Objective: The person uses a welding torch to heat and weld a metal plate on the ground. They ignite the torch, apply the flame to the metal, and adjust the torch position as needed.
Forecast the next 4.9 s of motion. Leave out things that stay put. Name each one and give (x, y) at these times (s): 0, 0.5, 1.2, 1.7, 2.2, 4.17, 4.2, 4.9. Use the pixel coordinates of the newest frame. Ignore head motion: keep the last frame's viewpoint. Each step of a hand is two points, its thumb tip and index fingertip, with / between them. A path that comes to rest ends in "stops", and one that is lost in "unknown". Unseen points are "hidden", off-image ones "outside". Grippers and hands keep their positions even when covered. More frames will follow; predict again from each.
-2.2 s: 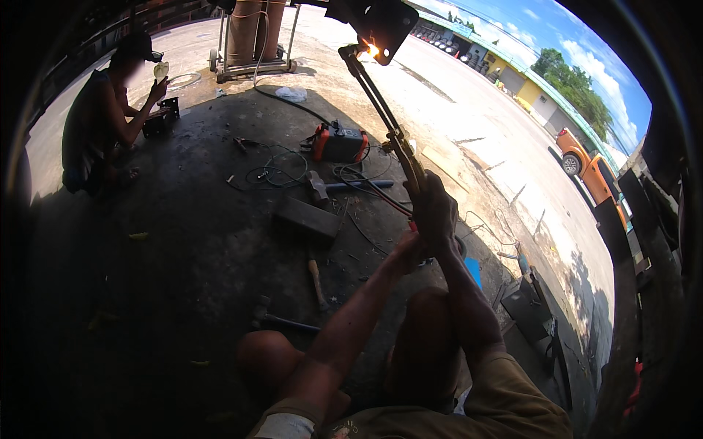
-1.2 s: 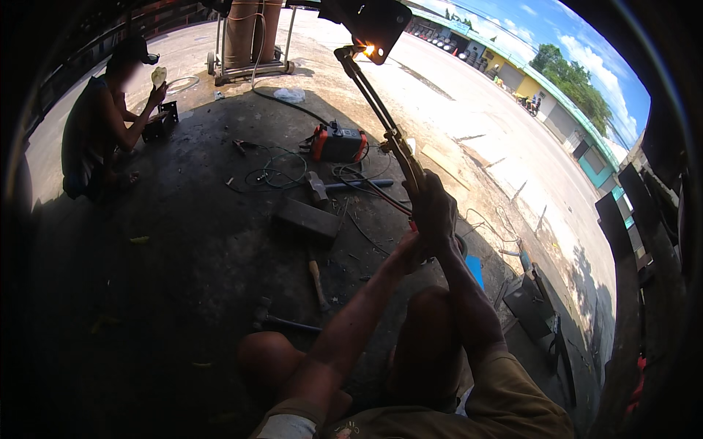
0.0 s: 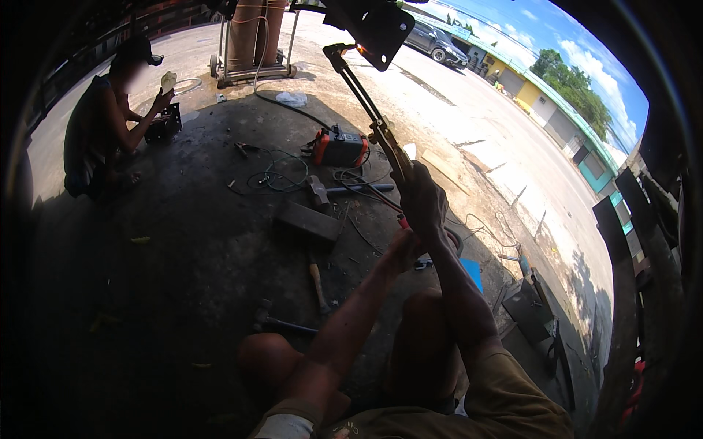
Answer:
brass gas cutting torch: (384, 135) (384, 137) (390, 144) (411, 142) (417, 127) (409, 129) (410, 131) (380, 152)
red lighter: (403, 223) (402, 225) (407, 229) (410, 230) (381, 230) (367, 230) (368, 231) (362, 195)
left hand: (424, 222)/(434, 223) (424, 226)/(433, 225) (427, 229)/(436, 231) (429, 232)/(439, 234) (393, 218)/(417, 232) (380, 223)/(401, 233) (381, 223)/(402, 232) (382, 182)/(393, 181)
right hand: (398, 179)/(408, 170) (397, 181)/(409, 173) (402, 185)/(414, 179) (415, 183)/(421, 188) (418, 164)/(406, 178) (398, 170)/(395, 182) (398, 174)/(395, 185) (391, 186)/(396, 183)

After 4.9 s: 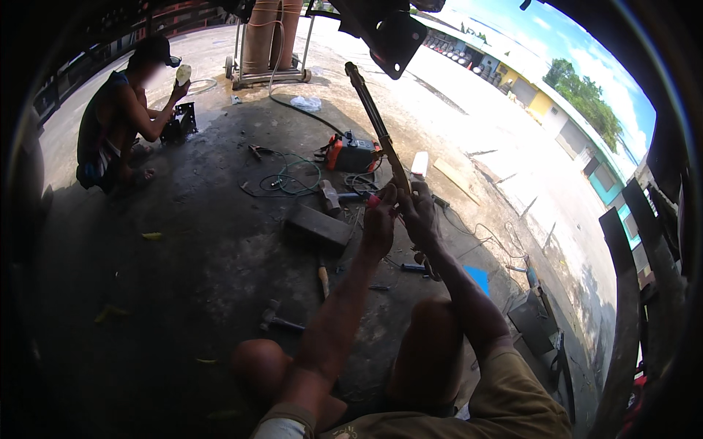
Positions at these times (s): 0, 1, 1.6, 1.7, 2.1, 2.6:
brass gas cutting torch: (392, 159) (354, 151) (365, 147) stops
red lighter: (373, 201) (340, 180) (352, 196) (351, 198) (344, 197) (340, 198)
left hand: (393, 189)/(404, 188) (365, 173)/(376, 163) (379, 196)/(383, 189) (380, 197)/(382, 192) (373, 198)/(375, 193) (367, 198)/(374, 192)
right hand: (402, 193)/(407, 190) (368, 202)/(365, 196) (371, 194)/(371, 190) (369, 195)/(369, 190) (361, 193)/(362, 190) (360, 196)/(360, 190)

